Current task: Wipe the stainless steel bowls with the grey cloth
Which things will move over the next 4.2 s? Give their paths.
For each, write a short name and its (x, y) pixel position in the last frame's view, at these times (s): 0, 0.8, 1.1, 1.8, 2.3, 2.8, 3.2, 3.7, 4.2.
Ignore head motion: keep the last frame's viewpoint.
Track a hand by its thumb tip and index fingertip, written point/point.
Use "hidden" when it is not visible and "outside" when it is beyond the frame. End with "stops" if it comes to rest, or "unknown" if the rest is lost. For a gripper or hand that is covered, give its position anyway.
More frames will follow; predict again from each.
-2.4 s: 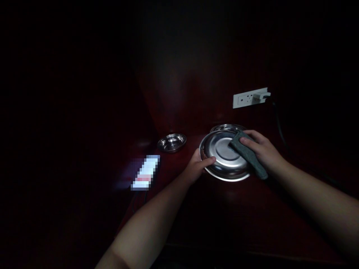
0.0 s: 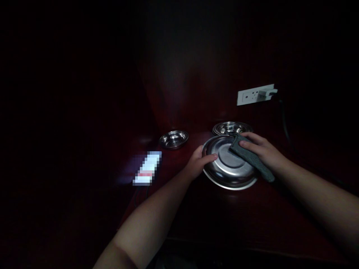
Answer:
large stainless steel bowl: (231, 162) (230, 153) (229, 155) (230, 159) (231, 149) (230, 150) (230, 150) (230, 155) (230, 159)
grey cloth: (251, 158) (253, 152) (252, 153) (252, 155) (254, 147) (253, 149) (254, 150) (254, 153) (254, 155)
left hand: (219, 157)/(216, 149) (220, 159)/(215, 145) (219, 156)/(215, 142) (220, 157)/(216, 144) (219, 158)/(212, 147) (224, 163)/(217, 144) (223, 160)/(218, 144) (219, 156)/(215, 145) (216, 153)/(215, 147)
right hand: (237, 142)/(236, 139) (243, 139)/(244, 133) (242, 140)/(243, 134) (241, 142)/(240, 136) (248, 134)/(250, 130) (246, 134)/(248, 132) (245, 135)/(246, 133) (243, 137)/(243, 135) (241, 139)/(240, 137)

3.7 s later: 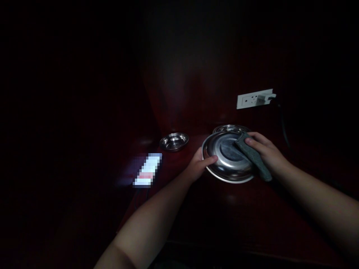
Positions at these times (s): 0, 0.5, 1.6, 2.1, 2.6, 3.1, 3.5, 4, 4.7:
large stainless steel bowl: (229, 157) (230, 161) (229, 157) (230, 163) (232, 167) (230, 156) (230, 159) (230, 162) (232, 166)
left hand: (219, 158)/(215, 147) (216, 155)/(215, 149) (216, 156)/(213, 148) (213, 153)/(214, 150) (215, 153)/(216, 153) (212, 153)/(213, 148) (213, 153)/(213, 148) (214, 153)/(215, 149) (216, 153)/(217, 152)
right hand: (242, 139)/(242, 138) (240, 141)/(240, 140) (241, 140)/(243, 137) (238, 144)/(237, 140) (236, 145)/(236, 143) (245, 138)/(246, 137) (241, 140)/(243, 139) (240, 142)/(242, 142) (238, 144)/(241, 144)

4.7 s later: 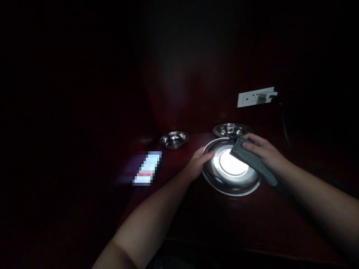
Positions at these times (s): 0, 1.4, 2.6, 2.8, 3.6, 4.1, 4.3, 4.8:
large stainless steel bowl: (232, 166) (230, 160) (230, 155) (230, 155) (231, 160) stops
grey cloth: (253, 159) (254, 157) (255, 153) (254, 152) (253, 157) stops
left hand: (216, 153)/(216, 152) (213, 152)/(214, 149) (211, 151)/(213, 148) (214, 155)/(214, 148) (214, 154)/(215, 149) (214, 153)/(214, 150) (214, 154)/(214, 150) (218, 161)/(216, 150)
right hand: (239, 144)/(241, 144) (243, 139)/(243, 139) (248, 135)/(249, 136) (247, 136)/(248, 137) (243, 140)/(242, 140) stops

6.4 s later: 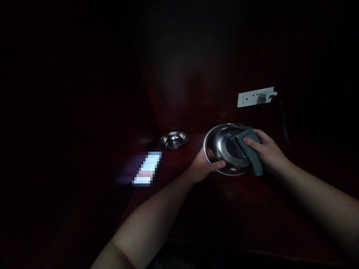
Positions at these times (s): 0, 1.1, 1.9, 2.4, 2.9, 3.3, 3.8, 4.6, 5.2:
large stainless steel bowl: (229, 149) (228, 157) (229, 155) (230, 160) (231, 163) (231, 151) (226, 156) (228, 147) (227, 149)
left hand: (228, 166)/(223, 144) (217, 154)/(215, 146) (220, 159)/(216, 145) (218, 157)/(216, 145) (217, 156)/(217, 146) (208, 151)/(212, 143) (226, 168)/(225, 155) (218, 156)/(215, 148) (221, 158)/(216, 145)
right hand: (241, 138)/(244, 133) (236, 144)/(238, 137) (240, 138)/(241, 136) (238, 141)/(237, 139) (237, 143)/(235, 142) (247, 134)/(247, 132) (239, 140)/(238, 138) (242, 139)/(250, 128) (239, 139)/(245, 136)

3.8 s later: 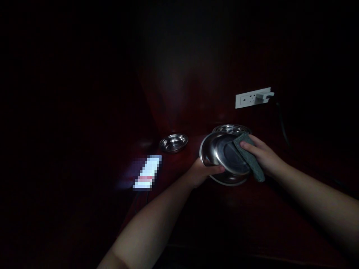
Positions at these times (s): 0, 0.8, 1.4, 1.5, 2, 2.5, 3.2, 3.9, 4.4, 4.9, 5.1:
large stainless steel bowl: (225, 158) (227, 149) (226, 151) (226, 152) (226, 159) (230, 162) (226, 153) (227, 151) (226, 155) (226, 157) (225, 157)
left hand: (226, 171)/(225, 157) (217, 159)/(215, 150) (221, 161)/(215, 147) (219, 159)/(214, 148) (214, 155)/(211, 148) (217, 158)/(212, 149) (220, 162)/(212, 145) (225, 166)/(214, 145) (223, 162)/(212, 145) (220, 160)/(211, 147) (218, 158)/(209, 146)
right hand: (238, 142)/(237, 139) (241, 141)/(249, 130) (238, 141)/(244, 138) (239, 141)/(245, 139) (236, 141)/(239, 141) (238, 140)/(240, 139) (238, 140)/(240, 141) (233, 151)/(241, 135) (232, 148)/(239, 139) (242, 143)/(239, 137) (241, 143)/(240, 136)

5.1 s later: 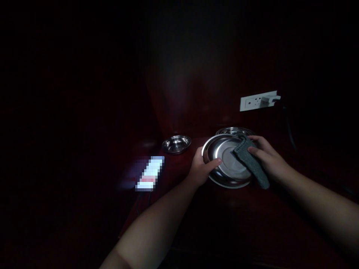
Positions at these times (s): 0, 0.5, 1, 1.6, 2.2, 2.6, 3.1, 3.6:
large stainless steel bowl: (229, 161) (228, 160) (226, 158) (231, 163) (231, 158) (231, 157) (230, 158) (227, 152)
grey cloth: (251, 159) (250, 159) (247, 155) (249, 157) (252, 153) (253, 151) (257, 148) (255, 152)
left hand: (222, 161)/(212, 149) (221, 160)/(211, 148) (219, 158)/(209, 147) (224, 161)/(215, 148) (224, 166)/(217, 150) (223, 164)/(215, 147) (225, 163)/(217, 147) (230, 163)/(218, 147)
right hand: (246, 147)/(245, 140) (243, 147)/(250, 146) (243, 149)/(244, 142) (241, 149)/(246, 144) (246, 143)/(250, 141) (249, 140)/(249, 142) (252, 136)/(248, 140) (250, 141)/(246, 143)

